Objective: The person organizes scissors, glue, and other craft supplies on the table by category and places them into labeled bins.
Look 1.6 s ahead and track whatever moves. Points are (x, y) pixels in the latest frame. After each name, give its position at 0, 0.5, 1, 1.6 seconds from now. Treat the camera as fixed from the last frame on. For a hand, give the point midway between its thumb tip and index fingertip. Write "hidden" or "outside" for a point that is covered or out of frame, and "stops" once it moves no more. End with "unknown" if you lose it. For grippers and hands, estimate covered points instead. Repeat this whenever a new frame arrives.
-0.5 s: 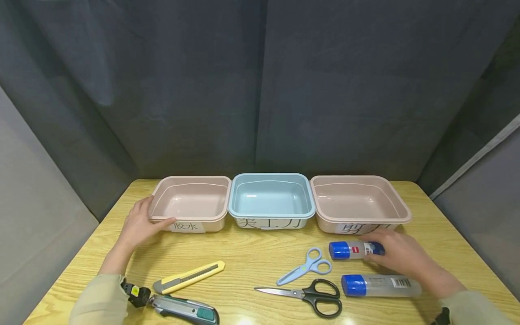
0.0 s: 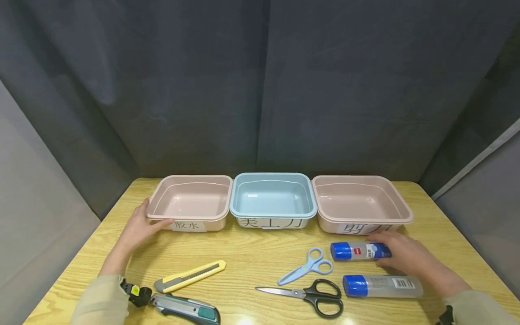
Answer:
glue bottle with blue cap and blue label: (361, 251) (362, 248) (351, 248) (319, 237)
right hand: (372, 249) (374, 248) (366, 248) (335, 237)

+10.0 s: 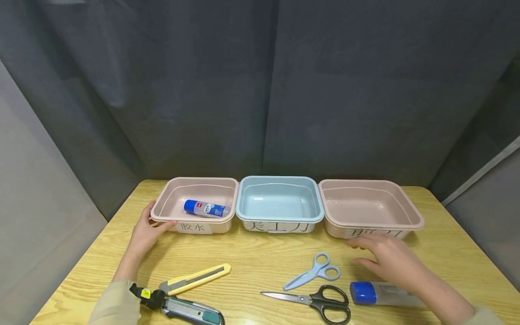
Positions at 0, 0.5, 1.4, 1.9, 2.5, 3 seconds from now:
clear glue bottle with blue cap and barcode: (388, 294) (388, 294) (384, 288) (361, 262) (321, 236) (287, 220)
right hand: (353, 250) (376, 278) (393, 290) (370, 263) (333, 235) (302, 219)

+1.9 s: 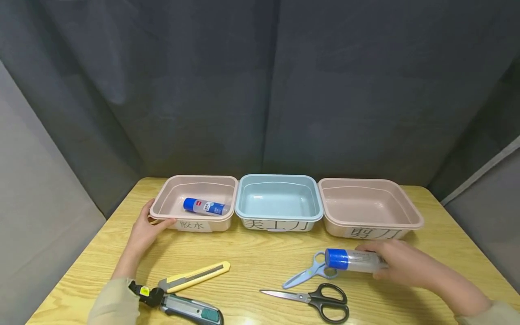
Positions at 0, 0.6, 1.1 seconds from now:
clear glue bottle with blue cap and barcode: (360, 261) (320, 235) (287, 219)
right hand: (368, 262) (332, 233) (301, 218)

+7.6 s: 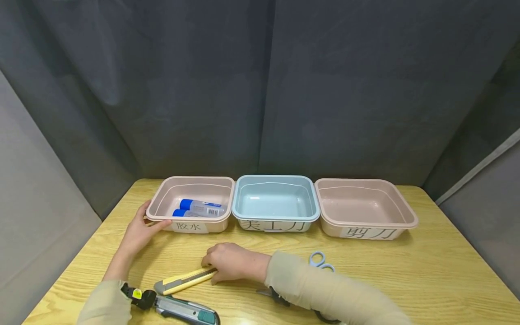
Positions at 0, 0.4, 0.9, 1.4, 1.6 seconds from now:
yellow utility knife: (190, 279) (191, 278) (203, 272) (218, 254) (231, 239)
right hand: (216, 272) (217, 273) (227, 266) (246, 246) (257, 234)

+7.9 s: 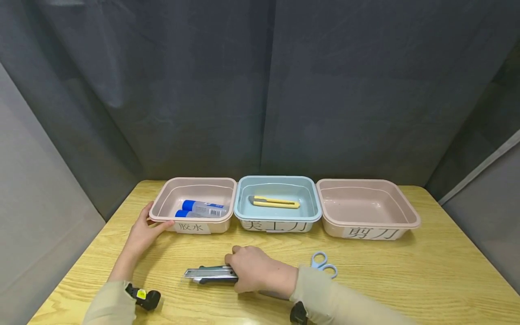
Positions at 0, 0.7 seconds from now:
silver, black and teal utility knife: (218, 274) (249, 231)
right hand: (244, 273) (273, 229)

